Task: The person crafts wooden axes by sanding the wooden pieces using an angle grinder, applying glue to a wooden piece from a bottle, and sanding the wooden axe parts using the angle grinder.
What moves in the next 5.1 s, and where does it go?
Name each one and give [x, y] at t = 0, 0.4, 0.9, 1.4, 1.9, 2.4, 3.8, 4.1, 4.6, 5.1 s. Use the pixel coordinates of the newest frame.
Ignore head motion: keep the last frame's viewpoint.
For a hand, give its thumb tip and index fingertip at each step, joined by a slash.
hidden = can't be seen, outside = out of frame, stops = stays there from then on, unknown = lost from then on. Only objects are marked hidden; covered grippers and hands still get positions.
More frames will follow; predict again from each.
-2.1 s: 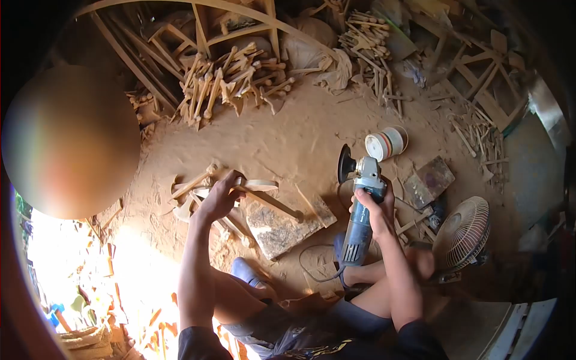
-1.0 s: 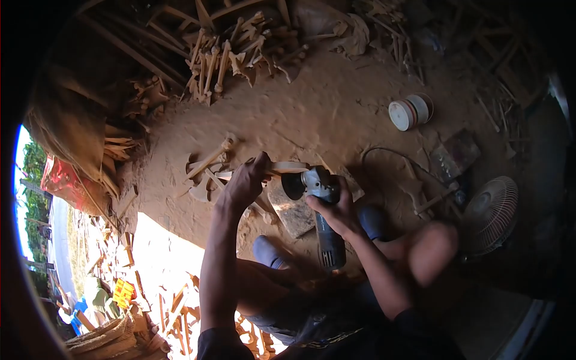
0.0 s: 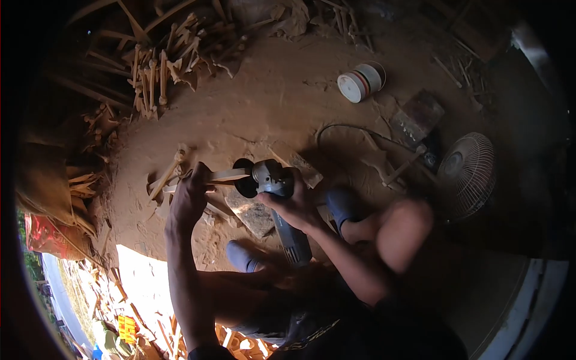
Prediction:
blue and silver angle grinder: [284, 209] [288, 211] [311, 207] [372, 184] [414, 184] [340, 208] [290, 216] [302, 198] [315, 186] [325, 176]
wooden axe with knobbed handle: [220, 179] [221, 180] [232, 174] [232, 169] [285, 171] [276, 196] [276, 198] [274, 199] [281, 197] [280, 194]
left hand: [201, 182]/[205, 177] [200, 184]/[203, 178] [219, 176]/[214, 165] [239, 162]/[232, 142] [267, 208]/[262, 188] [240, 219]/[243, 219] [248, 223]/[242, 226] [246, 225]/[243, 228] [245, 229]/[237, 226] [236, 223]/[243, 234]
right hand: [262, 198]/[280, 174] [270, 197]/[287, 179] [296, 190]/[319, 176] [367, 157]/[385, 144] [419, 156]/[431, 145] [320, 204]/[343, 168] [273, 216]/[274, 184] [288, 196]/[294, 164] [301, 187]/[310, 157] [313, 175]/[324, 147]

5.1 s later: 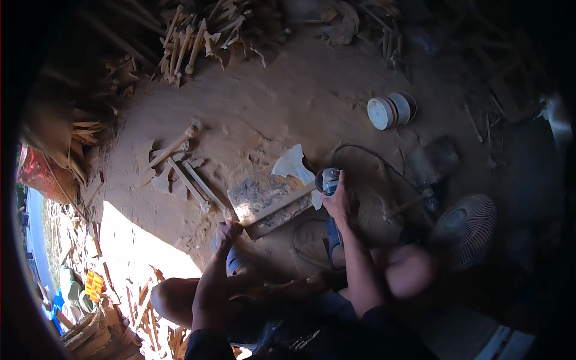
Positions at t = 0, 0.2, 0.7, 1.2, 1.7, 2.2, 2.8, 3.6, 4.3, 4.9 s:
blue and silver angle grinder: [335, 200] [345, 202] [359, 212] [292, 234] [254, 246] [264, 243] [308, 205] [310, 197] [292, 209] [324, 181]
wooden axe with knobbed handle: [284, 202] [284, 201] [272, 198] [267, 214] [270, 206] [268, 207] [266, 206] [272, 203] [271, 206] [279, 202]
left hand: [232, 219]/[235, 230] [236, 221]/[234, 218] [231, 231]/[238, 228] [240, 239]/[235, 239] [240, 235]/[238, 238] [235, 233]/[234, 238] [239, 232]/[237, 236] [241, 230]/[236, 232] stops
right hand: [323, 195]/[342, 170] [334, 190]/[358, 171] [347, 190]/[383, 170] [272, 231]/[288, 193] [246, 250]/[240, 216] [255, 243]/[252, 211] [295, 197]/[306, 168] [297, 192]/[310, 164] [284, 209]/[294, 179] [310, 167]/[333, 141]

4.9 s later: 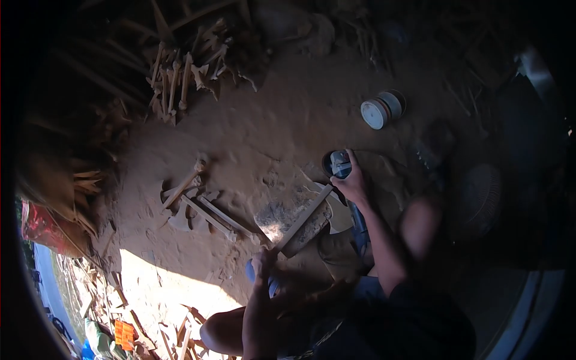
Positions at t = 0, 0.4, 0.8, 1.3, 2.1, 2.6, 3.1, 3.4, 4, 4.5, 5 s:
blue and silver angle grinder: [348, 187] [397, 145] [424, 150] [375, 207] [322, 244] [308, 229] [335, 239] [361, 204] [347, 212] [338, 223] [339, 226]
wooden axe with knobbed handle: [304, 217] [313, 207] [307, 200] [298, 247] [298, 248] [299, 245] [300, 246] [294, 254] [271, 237] [277, 233] [278, 233]
left hand: [274, 249]/[266, 254] [306, 225]/[300, 213] [308, 220]/[304, 223] [316, 253]/[318, 257] [317, 255]/[313, 253] [319, 256]/[313, 255] [317, 256]/[303, 255] [274, 248]/[269, 246] [292, 229]/[285, 220] [293, 229]/[292, 220] [294, 228]/[291, 220]
right hand: [334, 177]/[349, 149] [398, 116]/[398, 106] [439, 127]/[423, 122] [358, 204]/[374, 168] [306, 253]/[313, 216] [292, 237]/[299, 200] [318, 244]/[323, 205] [342, 209]/[351, 163] [330, 214]/[339, 175] [321, 225]/[324, 189] [321, 227]/[324, 191]

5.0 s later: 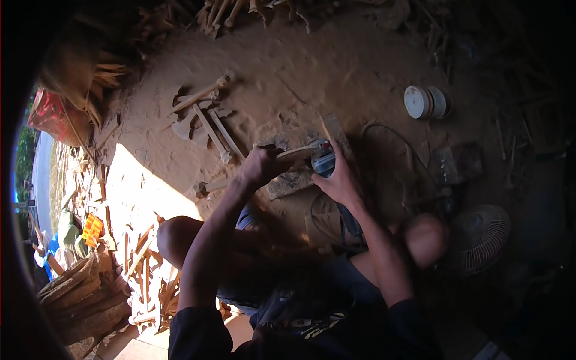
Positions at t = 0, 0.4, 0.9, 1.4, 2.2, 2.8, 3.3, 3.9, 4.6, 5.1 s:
blue and silver angle grinder: [335, 184] [335, 184] [344, 183] [339, 191] [332, 198] [323, 187] [334, 199] [331, 190] [317, 180] [324, 191]
wooden axe with knobbed handle: [268, 164] [269, 162] [271, 146] [277, 148] [279, 140] [268, 139] [268, 140] [281, 137] [277, 136] [274, 136]
left hand: [287, 166]/[287, 155] [286, 166]/[288, 155] [282, 154]/[283, 140] [278, 147]/[277, 140] [285, 145]/[279, 138] [284, 150]/[280, 137] [286, 150]/[281, 136] [284, 147]/[281, 138] [285, 160]/[283, 146] [282, 150]/[280, 137]
right hand: [315, 176]/[335, 141] [315, 178]/[335, 143] [325, 180]/[345, 145] [323, 189]/[338, 151] [315, 195]/[328, 156] [302, 186]/[317, 146] [322, 203]/[336, 162] [315, 189]/[331, 152] [301, 178]/[313, 142] [307, 187]/[321, 150]

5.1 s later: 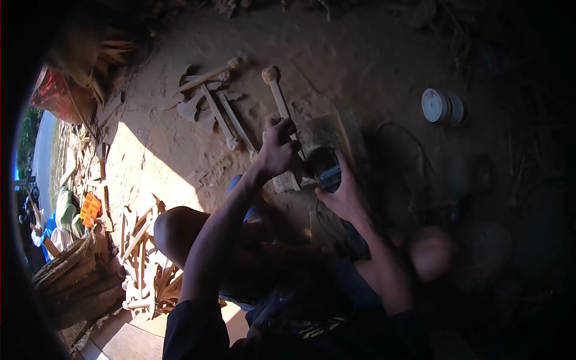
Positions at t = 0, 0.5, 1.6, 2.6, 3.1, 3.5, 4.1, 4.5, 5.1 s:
blue and silver angle grinder: [337, 193] [345, 200] [439, 202] [423, 201] [381, 196] [333, 205] [325, 207] [325, 207] [331, 203]
wooden axe with knobbed handle: [289, 129] [292, 131] [307, 170] [212, 80] [216, 113] [234, 136] [239, 137] [246, 139] [255, 142]
left hand: [296, 145]/[295, 130] [300, 143]/[295, 133] [297, 155]/[298, 135] [230, 89]/[238, 123] [235, 108]/[234, 120] [241, 132]/[241, 140] [254, 135]/[253, 144] [256, 136]/[256, 144] [268, 141]/[268, 143]
right hand: [320, 188]/[338, 150] [329, 195]/[347, 158] [436, 180]/[472, 165] [430, 178]/[442, 155] [363, 187]/[397, 150] [315, 195]/[344, 168] [308, 200]/[334, 174] [310, 200]/[336, 174] [314, 195]/[342, 170]

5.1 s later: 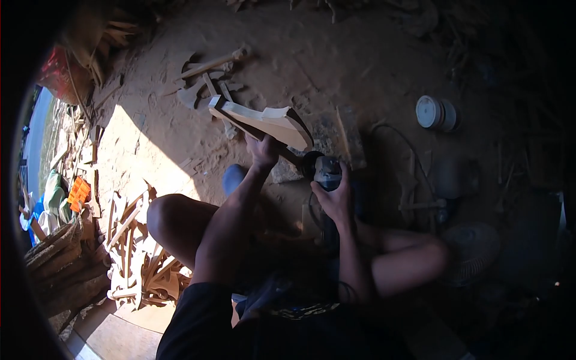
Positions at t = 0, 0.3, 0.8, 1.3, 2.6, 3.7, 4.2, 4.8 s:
wooden axe with knobbed handle: [259, 130] [260, 131] [258, 131] [266, 129] [237, 122] [247, 121] [231, 128] [228, 135]
left hand: [273, 129]/[271, 131] [277, 132]/[269, 137] [274, 130]/[271, 133] [285, 135]/[283, 123] [249, 119]/[249, 124] [268, 119]/[262, 125] [244, 122]/[245, 126] [238, 128]/[239, 135]
right hand: [314, 184]/[341, 162] [315, 183]/[341, 161] [317, 182]/[343, 159] [313, 188]/[341, 165] [308, 196]/[333, 170] [314, 193]/[339, 174] [316, 192]/[343, 172] [308, 192]/[334, 169]

